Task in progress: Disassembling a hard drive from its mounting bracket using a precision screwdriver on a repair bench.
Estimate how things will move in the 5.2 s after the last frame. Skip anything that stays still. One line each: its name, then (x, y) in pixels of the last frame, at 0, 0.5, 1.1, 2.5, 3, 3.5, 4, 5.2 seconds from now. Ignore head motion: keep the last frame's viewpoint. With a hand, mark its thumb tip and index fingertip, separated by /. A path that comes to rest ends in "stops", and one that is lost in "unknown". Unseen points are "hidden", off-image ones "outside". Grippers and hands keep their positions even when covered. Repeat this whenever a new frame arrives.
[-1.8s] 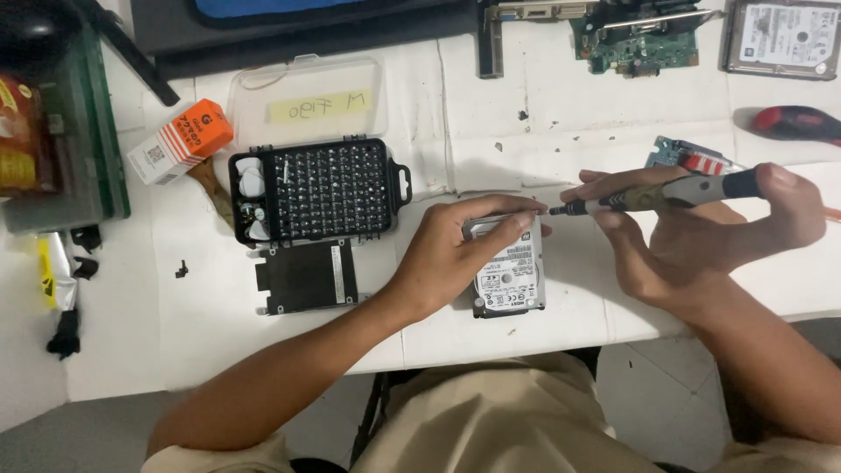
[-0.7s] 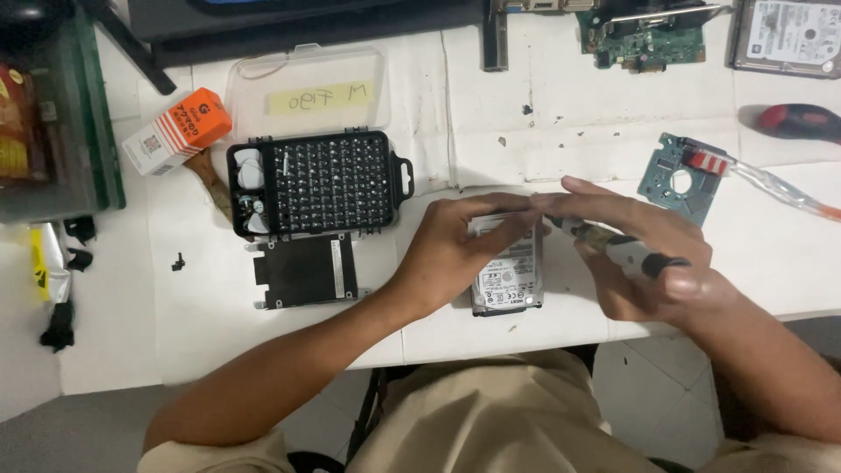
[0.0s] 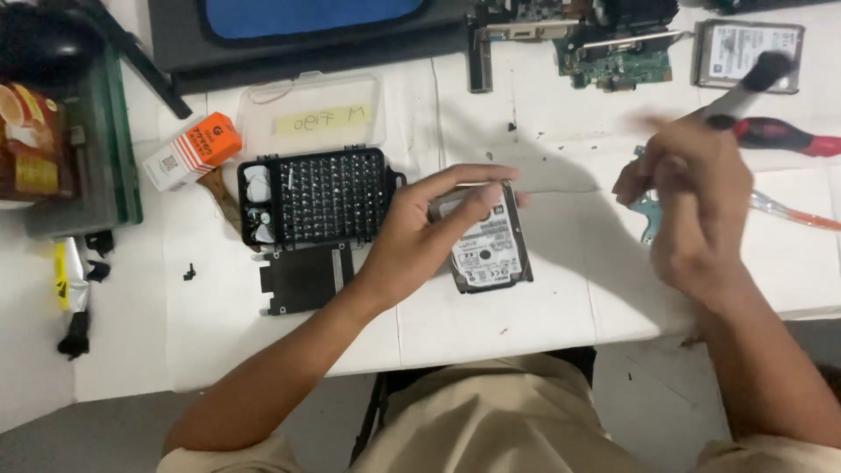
silver 2.5-inch hard drive: (484, 236) (464, 198) (459, 186) (468, 195) (471, 193) (477, 192) (489, 209) (500, 242)
black and white precision screwdriver: (716, 116) (560, 185) (625, 152) (656, 188) (656, 167) (621, 154) (630, 139) (549, 221)
left hand: (496, 198)/(518, 180) (468, 179)/(462, 126) (477, 196)/(445, 130) (491, 209)/(461, 157) (491, 208)/(460, 150) (495, 206)/(487, 141) (509, 226)/(481, 175) (518, 246)/(496, 192)
right hand: (652, 169)/(679, 131) (541, 207)/(531, 195) (561, 190)/(562, 175) (553, 198)/(563, 192) (551, 201)/(564, 186) (551, 210)/(552, 197) (588, 175)/(583, 185) (558, 168)/(554, 134)

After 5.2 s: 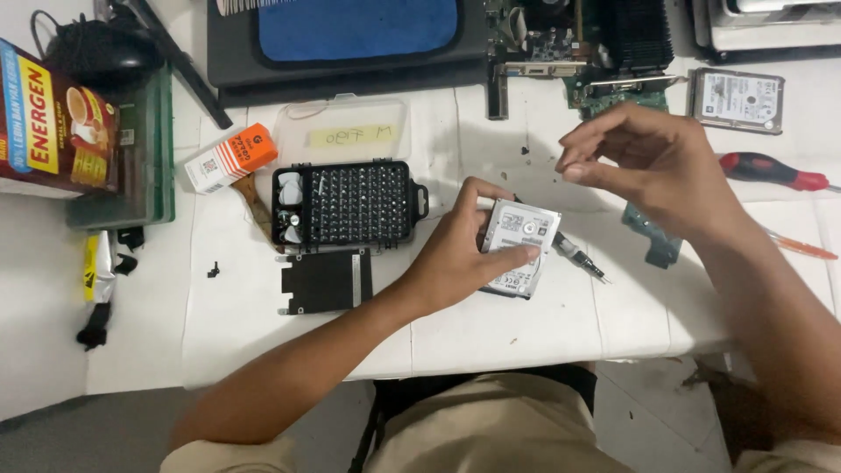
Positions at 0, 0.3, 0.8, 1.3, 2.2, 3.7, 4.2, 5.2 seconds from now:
silver 2.5-inch hard drive: (516, 248) (524, 239) (525, 235) (510, 226) (511, 230) stops
left hand: (533, 251)/(514, 203) (534, 225)/(536, 203) (539, 236)/(533, 208) (527, 230)/(523, 202) (524, 233)/(525, 207) (517, 230)/(521, 213) (519, 229)/(525, 207) (515, 230)/(531, 209)
right hand: (572, 181)/(569, 152) (563, 198)/(555, 187) (564, 202)/(565, 181) (558, 216)/(586, 132) (552, 223)/(553, 200) (570, 218)/(555, 211) (564, 233)/(555, 205) (554, 226)/(587, 160)

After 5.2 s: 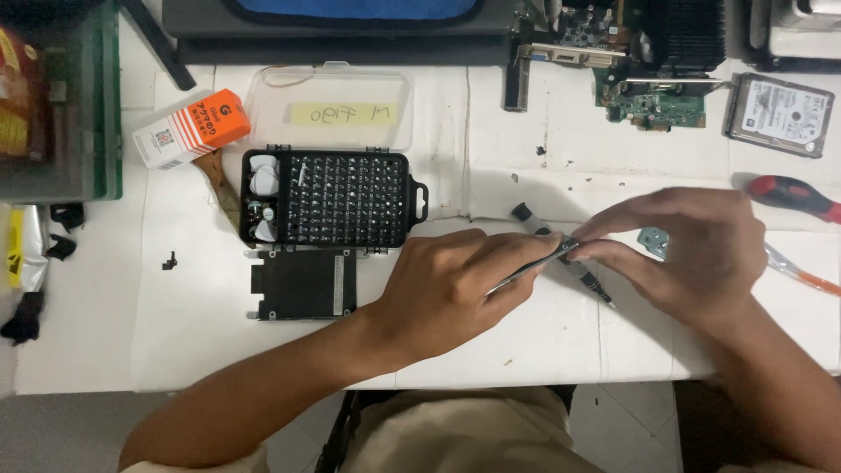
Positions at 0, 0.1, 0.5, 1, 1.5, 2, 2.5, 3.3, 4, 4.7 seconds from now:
silver 2.5-inch hard drive: (528, 267) (532, 268) (547, 300) (533, 274) (524, 264) (529, 282) stops
black and white precision screwdriver: (564, 254) (564, 254) (564, 254) (564, 254) (617, 166) (716, 205) (704, 231) (703, 234) (665, 247) (649, 225)
left hand: (528, 262)/(552, 245) (531, 265)/(556, 244) (564, 298)/(589, 235) (543, 266)/(560, 211) (538, 252)/(555, 203) (551, 271)/(568, 230) (548, 270)/(563, 232) (547, 273)/(562, 236) stops
right hand: (574, 263)/(628, 196) (577, 270)/(586, 218) (591, 262)/(601, 264) (592, 224)/(588, 239) (620, 209)/(615, 206) (642, 211)/(761, 194) (627, 243)/(592, 228) (628, 246)/(596, 224) (632, 272)/(604, 231) (631, 248)/(613, 221)

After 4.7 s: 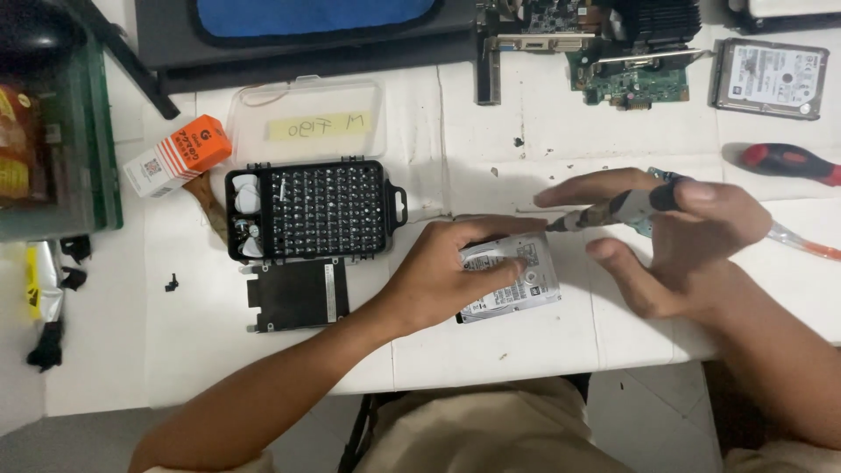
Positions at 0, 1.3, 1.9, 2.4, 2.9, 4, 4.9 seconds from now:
silver 2.5-inch hard drive: (506, 275) (508, 272) (507, 270) (509, 269) (510, 267) (502, 215) (502, 217)
black and white precision screwdriver: (620, 209) (631, 221) (614, 198) (620, 216) (625, 235) (617, 141) (630, 167)
left hand: (523, 266)/(541, 229) (523, 261)/(539, 218) (522, 258)/(532, 218) (526, 258)/(541, 217) (528, 257)/(545, 214) (498, 215)/(483, 185) (501, 242)/(483, 173)
right hand: (604, 234)/(585, 208) (566, 240)/(668, 194) (581, 239)/(573, 202) (590, 243)/(581, 205) (562, 241)/(669, 218) (588, 162)/(587, 153) (569, 214)/(568, 198)

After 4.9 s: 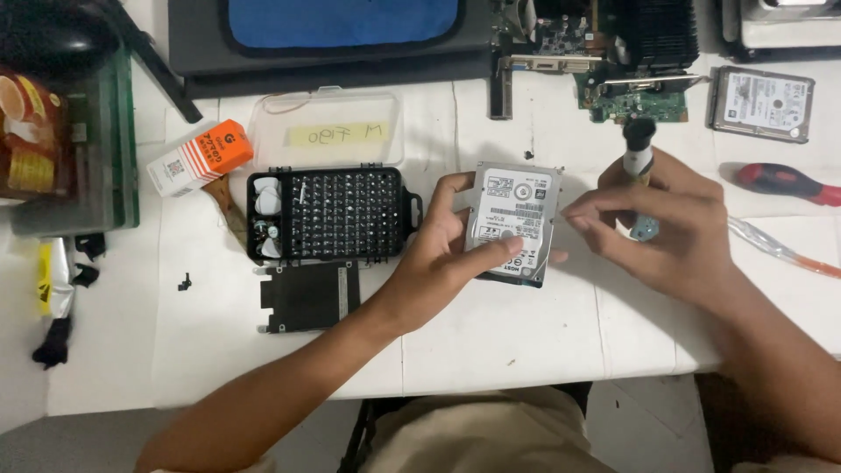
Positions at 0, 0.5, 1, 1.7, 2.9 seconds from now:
silver 2.5-inch hard drive: (513, 223) (515, 230) (515, 227) (516, 230) (510, 241)
black and white precision screwdriver: (636, 177) (631, 198) (635, 230) (637, 234) (692, 212)
left hand: (513, 246)/(494, 183) (512, 251)/(505, 194) (510, 251)/(500, 192) (510, 252)/(501, 193) (523, 255)/(493, 203)
right hand: (575, 222)/(575, 208) (569, 235)/(565, 223) (561, 232)/(583, 221) (551, 236)/(601, 237) (636, 226)/(621, 197)

